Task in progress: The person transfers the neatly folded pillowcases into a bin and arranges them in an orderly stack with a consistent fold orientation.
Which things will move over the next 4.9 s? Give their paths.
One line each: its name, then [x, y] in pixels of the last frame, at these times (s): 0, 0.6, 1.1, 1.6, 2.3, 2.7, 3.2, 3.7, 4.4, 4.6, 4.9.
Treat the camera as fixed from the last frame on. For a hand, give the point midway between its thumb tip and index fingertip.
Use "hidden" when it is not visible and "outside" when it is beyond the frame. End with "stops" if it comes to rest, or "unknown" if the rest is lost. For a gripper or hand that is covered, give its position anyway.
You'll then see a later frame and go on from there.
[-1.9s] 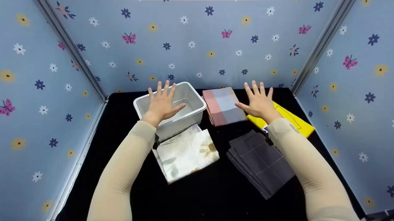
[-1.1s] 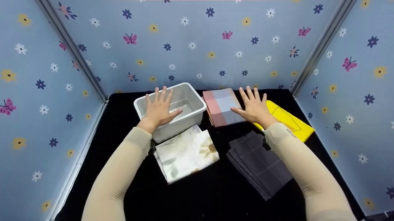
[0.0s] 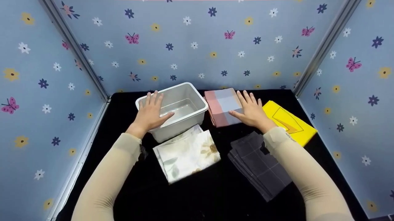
left hand: [164, 100] [160, 100] [154, 103] [149, 109] [140, 114] [137, 118] [139, 124] [142, 131] [149, 138] [150, 140] [152, 141]
right hand: [229, 98] [227, 99] [225, 100] [221, 106] [218, 110] [215, 112] [212, 115] [209, 120] [205, 129] stops

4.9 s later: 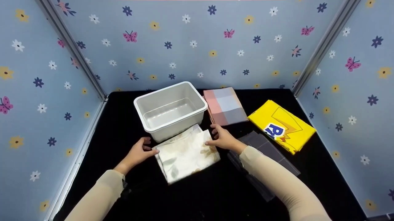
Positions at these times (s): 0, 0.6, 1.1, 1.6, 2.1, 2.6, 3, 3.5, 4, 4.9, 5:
white floral pillowcase: [187, 154] [187, 154] [187, 154] [187, 154] [187, 154] [187, 154] [187, 154] [188, 153] [192, 150] [198, 145] [199, 144]
left hand: [150, 141] [152, 144] [153, 146] [156, 148] [158, 149] [160, 148] [160, 148] [160, 147] [162, 147] [177, 150] [181, 151]
right hand: [204, 131] [202, 133] [200, 134] [201, 135] [198, 139] [199, 138] [198, 140] [199, 139] [202, 134] [206, 128] [206, 127]

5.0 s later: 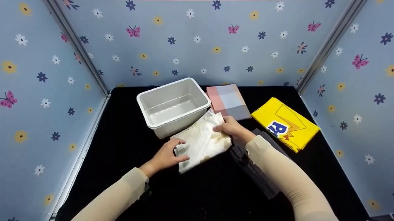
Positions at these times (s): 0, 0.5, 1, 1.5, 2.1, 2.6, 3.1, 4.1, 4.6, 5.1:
white floral pillowcase: [201, 141] [204, 135] [207, 132] [205, 129] [201, 130] [200, 127] [198, 122] [199, 122] [204, 121] [208, 120]
left hand: [183, 147] [190, 151] [184, 145] [179, 131] [181, 118] [187, 110] [184, 104] [178, 103] [177, 106] [177, 108]
right hand: [209, 124] [210, 118] [213, 117] [219, 109] [220, 114] [214, 116] [217, 114] [220, 107] [223, 101] [223, 96]

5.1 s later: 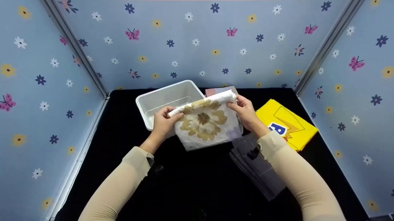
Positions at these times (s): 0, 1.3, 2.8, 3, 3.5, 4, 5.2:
white floral pillowcase: [207, 122] [211, 119] [195, 111] [192, 109] [186, 107] [178, 98] [170, 98]
left hand: [176, 110] [185, 114] [165, 103] [162, 102] [158, 99] [149, 95] [142, 99]
right hand: [222, 98] [227, 96] [213, 104] [210, 100] [204, 96] [199, 87] [193, 90]

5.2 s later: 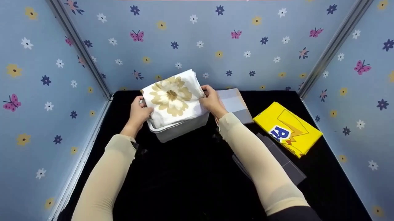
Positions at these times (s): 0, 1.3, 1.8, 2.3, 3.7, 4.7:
white floral pillowcase: [175, 100] [175, 115] stops
left hand: [146, 101] [151, 100] [160, 99] [172, 98] [195, 110] [207, 119]
right hand: [196, 92] [199, 93] [207, 91] [213, 90] [228, 102] [239, 114]

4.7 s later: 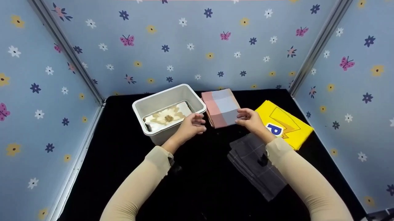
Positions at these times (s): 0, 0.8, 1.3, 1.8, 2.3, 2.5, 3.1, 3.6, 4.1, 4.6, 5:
dark gray grid-patterned pillowcase: [261, 165] [261, 165] [261, 165] [261, 165] [261, 165] [261, 165] [258, 161] [257, 160] [254, 158] [251, 155] [248, 154]
left hand: [201, 120] [212, 129] [216, 134] [221, 138] [226, 142] [227, 143] [231, 146] [230, 146] [230, 138] [235, 132] [235, 135]
right hand: [232, 113] [242, 122] [248, 127] [254, 130] [258, 134] [259, 135] [259, 139] [258, 141] [257, 137] [252, 134] [246, 131]

